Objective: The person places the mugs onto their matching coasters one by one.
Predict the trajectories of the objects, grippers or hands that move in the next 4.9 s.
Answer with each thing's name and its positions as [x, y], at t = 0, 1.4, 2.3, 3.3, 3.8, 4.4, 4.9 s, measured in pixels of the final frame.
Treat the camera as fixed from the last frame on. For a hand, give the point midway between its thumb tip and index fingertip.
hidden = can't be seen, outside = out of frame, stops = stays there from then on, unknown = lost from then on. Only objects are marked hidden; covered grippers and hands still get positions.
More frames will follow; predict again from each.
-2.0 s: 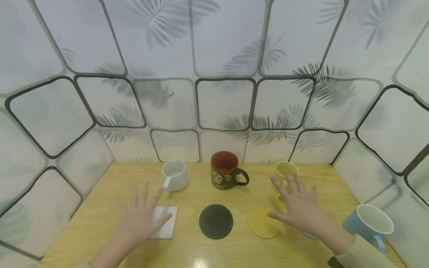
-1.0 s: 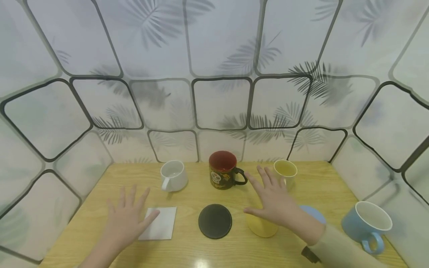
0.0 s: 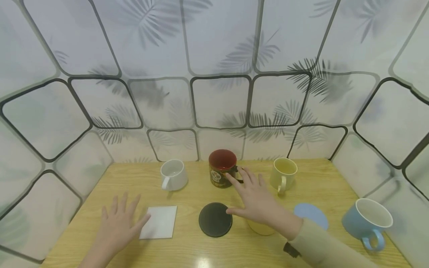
left hand: [146, 205] [146, 220] [148, 222] stops
right hand: [226, 191] [201, 196] [192, 195] [177, 193] [174, 194] [169, 194] [166, 193]

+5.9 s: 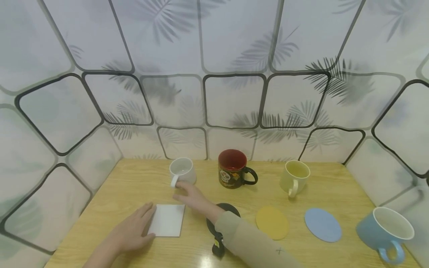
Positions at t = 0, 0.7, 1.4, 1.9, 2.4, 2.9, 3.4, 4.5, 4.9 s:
white mug: [182, 172] [183, 173] [183, 174] [184, 175] [182, 180] [179, 181] [175, 184] [169, 198] [168, 202]
right hand: [174, 189] [177, 186] [177, 188] [177, 188] [175, 192] [171, 195] [167, 201] [159, 216] [158, 220]

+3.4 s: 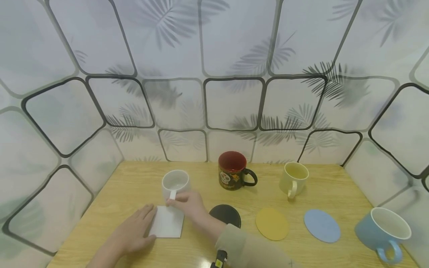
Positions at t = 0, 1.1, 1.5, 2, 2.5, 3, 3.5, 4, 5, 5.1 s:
white mug: [176, 185] [170, 198] [169, 202] [168, 207] [166, 209] stops
right hand: [168, 201] [160, 216] [159, 221] [157, 227] [154, 232] [153, 233] [154, 233] [156, 233] [164, 229] [165, 227]

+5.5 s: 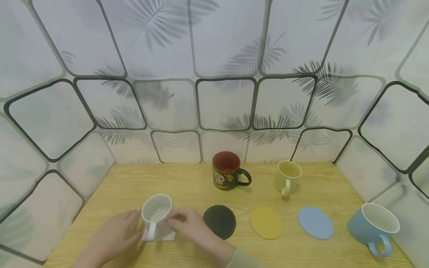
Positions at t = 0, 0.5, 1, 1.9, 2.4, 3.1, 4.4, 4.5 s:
left hand: [144, 221] [142, 218] [142, 216] [151, 213] [157, 214] [169, 217] [191, 225] [192, 225]
right hand: [166, 222] [175, 210] [185, 199] [202, 189] [212, 183] [228, 178] [247, 174] [249, 174]

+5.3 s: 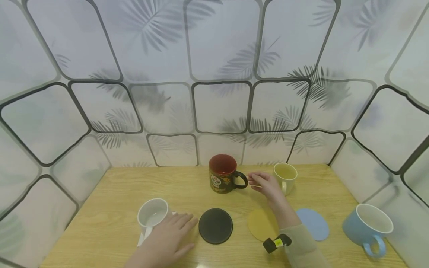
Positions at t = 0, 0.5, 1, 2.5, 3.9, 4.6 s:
left hand: [197, 230] [198, 227] [200, 227] [204, 224] stops
right hand: [249, 175] [250, 177] [248, 177] [239, 175] [231, 187] [230, 187]

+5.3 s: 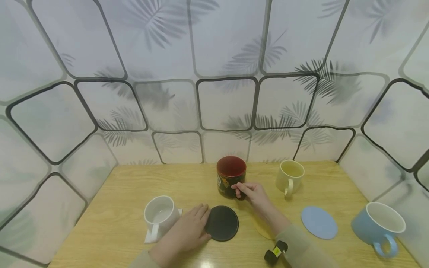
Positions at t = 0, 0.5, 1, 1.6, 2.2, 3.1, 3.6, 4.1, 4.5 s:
black patterned mug with red interior: [231, 177] [234, 180] [233, 182] [234, 185] [233, 189] [228, 200] [226, 204] [223, 206] [221, 209]
right hand: [234, 186] [238, 191] [237, 195] [237, 200] [238, 209] [231, 224] [226, 228] [223, 233] [215, 237]

